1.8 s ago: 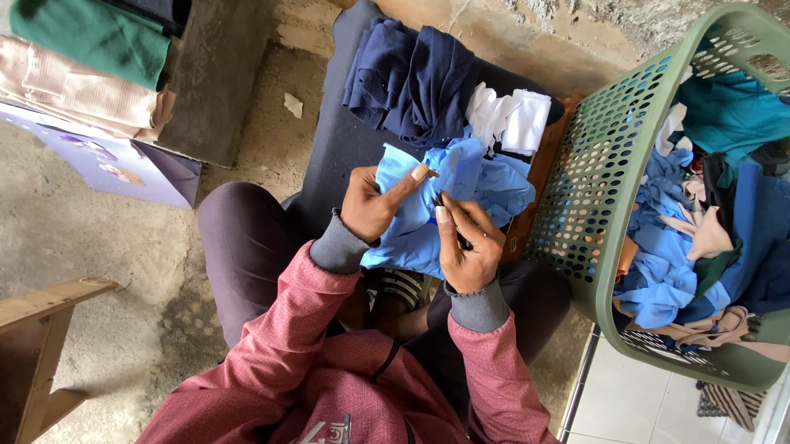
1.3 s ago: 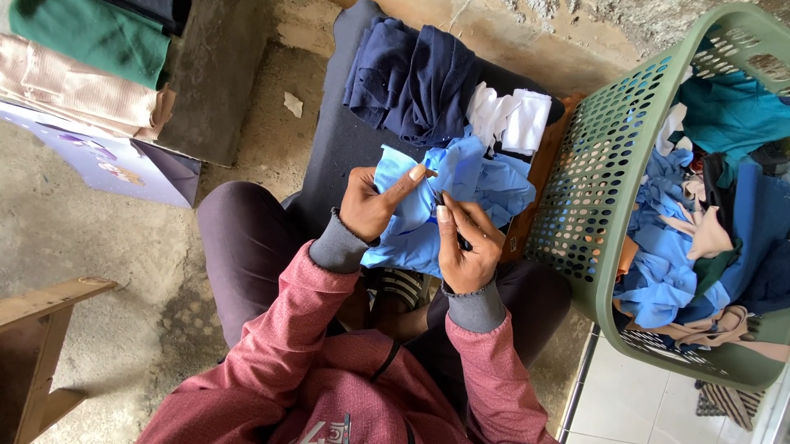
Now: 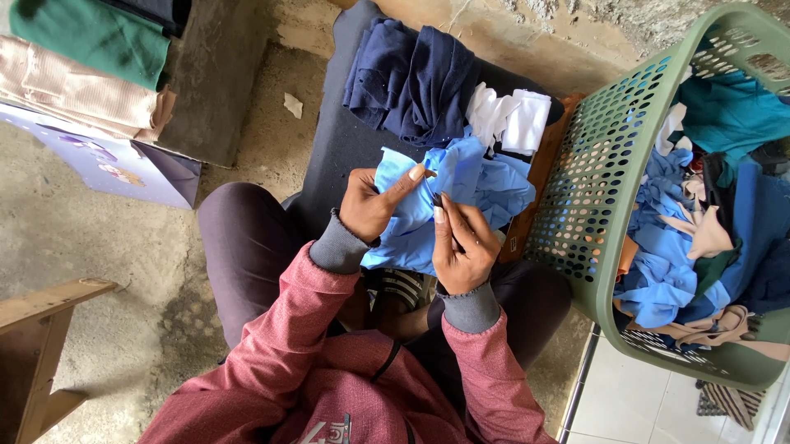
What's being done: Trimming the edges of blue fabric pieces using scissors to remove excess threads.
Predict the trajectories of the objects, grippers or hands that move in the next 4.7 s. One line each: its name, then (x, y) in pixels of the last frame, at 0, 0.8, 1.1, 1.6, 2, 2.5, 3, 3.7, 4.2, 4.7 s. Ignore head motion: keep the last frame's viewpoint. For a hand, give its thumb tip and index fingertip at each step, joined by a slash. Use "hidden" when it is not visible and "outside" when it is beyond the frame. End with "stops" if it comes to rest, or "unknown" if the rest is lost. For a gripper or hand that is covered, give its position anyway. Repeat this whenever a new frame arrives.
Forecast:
light blue fabric piece: (413, 215) (416, 216) (416, 216) (415, 216) (414, 215) (415, 215) (410, 215) (400, 200) (401, 199) (407, 206)
small black scissors: (438, 201) (440, 201) (440, 201) (438, 201) (439, 200) (444, 203) (465, 190) (497, 162) (489, 238) hidden
left hand: (430, 161)/(424, 194) (432, 163)/(423, 198) (433, 164)/(423, 199) (430, 165)/(422, 198) (430, 163)/(422, 198) (432, 163)/(422, 198) (419, 158)/(398, 192) (347, 149)/(311, 137) (356, 209)/(342, 205) (356, 179)/(352, 187)
right hand: (441, 208)/(440, 194) (443, 207)/(442, 193) (444, 207)/(442, 193) (442, 207)/(440, 193) (442, 206)/(441, 191) (447, 206)/(446, 192) (454, 184)/(454, 178) (489, 160)/(500, 156) (486, 229)/(493, 231) (476, 235)/(501, 229)

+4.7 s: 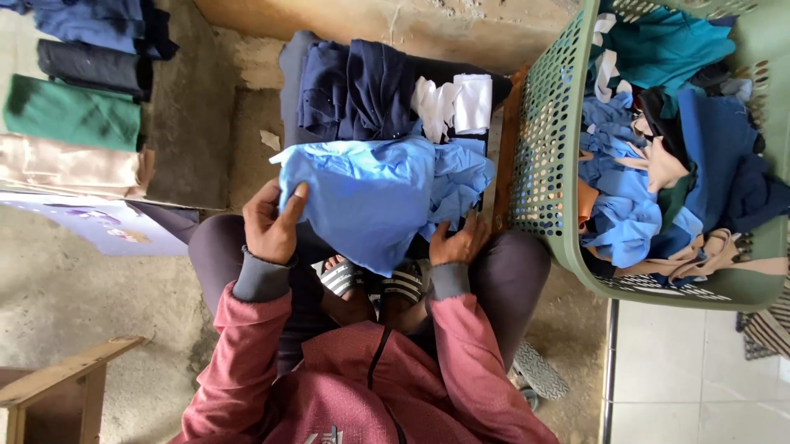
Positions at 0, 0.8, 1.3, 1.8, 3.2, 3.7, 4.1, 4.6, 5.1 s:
light blue fabric piece: (360, 201) (365, 235) (388, 236) (366, 222) (408, 212) (417, 210) (421, 213) (411, 208) (407, 217)
left hand: (308, 187)/(307, 195) (352, 195)/(363, 171) (356, 202)/(359, 165) (316, 156)/(313, 130) (401, 180)/(411, 158) (422, 176)/(420, 154) (432, 179)/(439, 177) (429, 170)/(426, 164) (430, 185)/(426, 167)
right hand: (450, 219)/(471, 208) (402, 245)/(426, 241) (421, 218)/(416, 209) (422, 265)/(416, 254) (461, 193)/(486, 196) (454, 186)/(479, 194) (453, 191)/(481, 197) (474, 176)/(475, 181) (408, 242)/(413, 236)

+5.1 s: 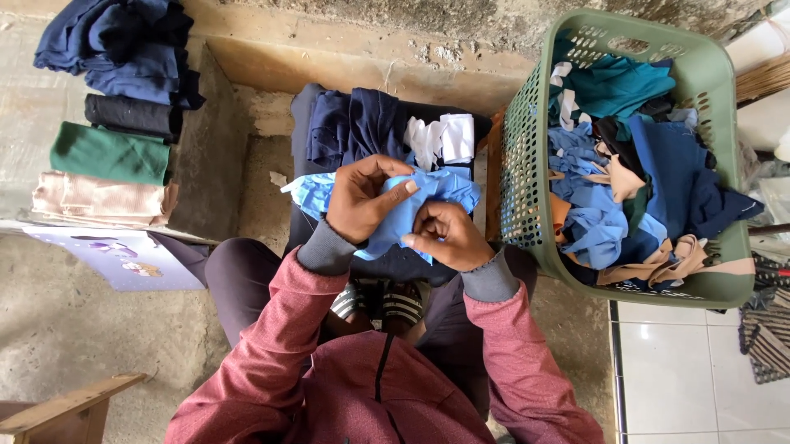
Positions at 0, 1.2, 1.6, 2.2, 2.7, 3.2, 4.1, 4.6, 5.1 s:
left hand: (419, 183)/(415, 168) (398, 195)/(401, 194) (386, 194)/(387, 194) (388, 199)/(388, 202) (386, 197)/(388, 198) (385, 196)/(384, 198) (380, 196)/(379, 198) (377, 191)/(376, 195) (361, 178)/(363, 180)
right hand: (403, 236)/(407, 232) (435, 239)/(456, 238) (434, 233)/(462, 246) (426, 250)/(425, 249) (429, 244)/(431, 239) (412, 259)/(424, 264) (421, 230)/(438, 234) (445, 218)/(449, 208) (443, 235)/(427, 239)

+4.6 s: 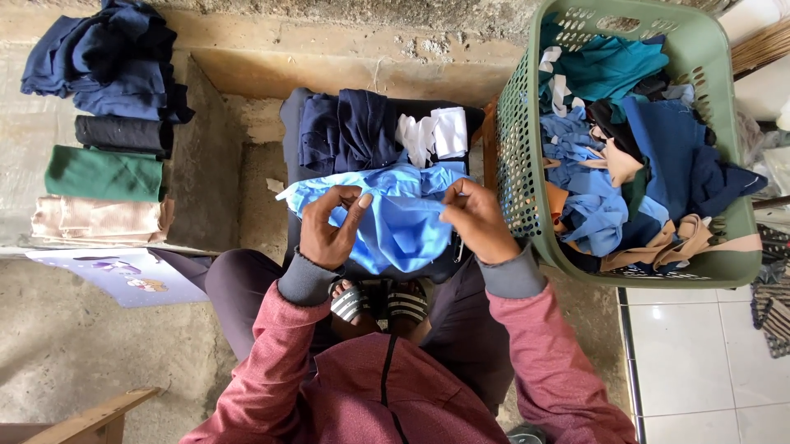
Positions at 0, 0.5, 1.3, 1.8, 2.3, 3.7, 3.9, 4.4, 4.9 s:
light blue fabric piece: (395, 224) (384, 216) (390, 220) (381, 215) (387, 213) (443, 252) (463, 270) (471, 249) (480, 247)
left hand: (366, 195)/(365, 200) (348, 184)/(350, 185) (334, 176)/(339, 175) (333, 173)/(340, 172) (339, 169)/(351, 166) (425, 303)/(420, 295) (431, 341)/(422, 333) (424, 283)/(413, 251) (433, 250)/(442, 235)
right hand: (439, 217)/(441, 207) (437, 234)/(423, 238) (438, 231)/(448, 235) (427, 255)/(430, 251) (414, 227)/(427, 202) (510, 208)/(515, 224) (517, 212)/(522, 224) (505, 209)/(497, 206) (520, 204)/(499, 196)

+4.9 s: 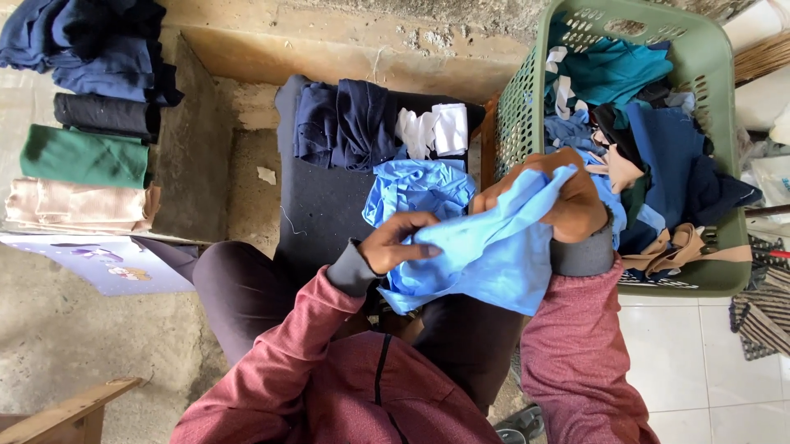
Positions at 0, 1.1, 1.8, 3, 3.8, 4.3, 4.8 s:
light blue fabric piece: (484, 250) (482, 179) (470, 164) (468, 160) (466, 187) (480, 189) (436, 163)
left hand: (433, 251)/(443, 235) (446, 246)/(432, 229) (362, 224)/(363, 238) (375, 279)/(366, 273) (376, 273)/(360, 259) (352, 252)/(348, 254) (386, 258)/(372, 246)
right hand: (532, 211)/(509, 201) (510, 107)/(519, 141) (550, 66)/(576, 114) (563, 49)/(588, 99) (545, 83)/(567, 120) (569, 103)/(568, 112) (513, 36)/(537, 88)

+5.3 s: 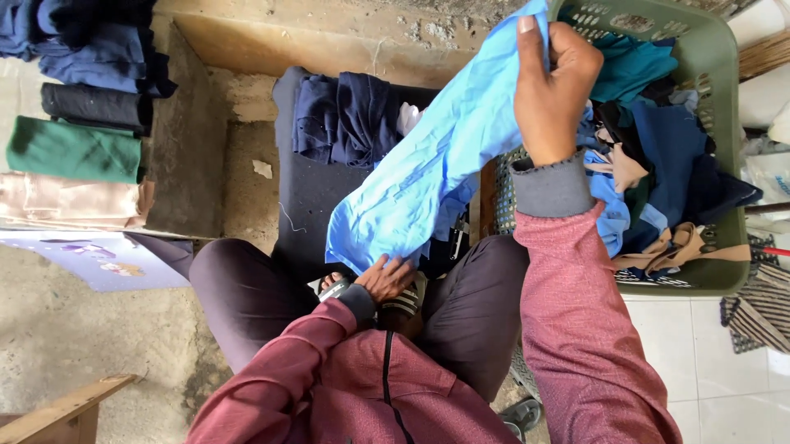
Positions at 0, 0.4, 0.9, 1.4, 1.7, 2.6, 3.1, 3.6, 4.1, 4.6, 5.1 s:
light blue fabric piece: (432, 160) (432, 164) (449, 153) (455, 155) (450, 161) (421, 183) (403, 182) (411, 199) (403, 202) (408, 204) (413, 199)
left hand: (403, 278)/(415, 270) (405, 272)/(409, 267) (302, 247)/(308, 245) (280, 231)/(286, 237) (305, 226)/(286, 221) (417, 167)/(401, 187) (390, 165)/(402, 162) (361, 239)/(374, 256) (332, 175)/(366, 146) (395, 164)/(400, 182) (372, 138)/(372, 170)
right hand: (527, 26)/(544, 77) (530, 30)/(545, 81) (578, 24)/(593, 73) (623, 28)/(634, 76) (583, 39)/(595, 82) (457, 128)/(456, 102) (418, 202)/(414, 185) (446, 177)/(440, 178) (441, 211)/(434, 215) (482, 200)/(465, 191) (495, 181)/(491, 186)

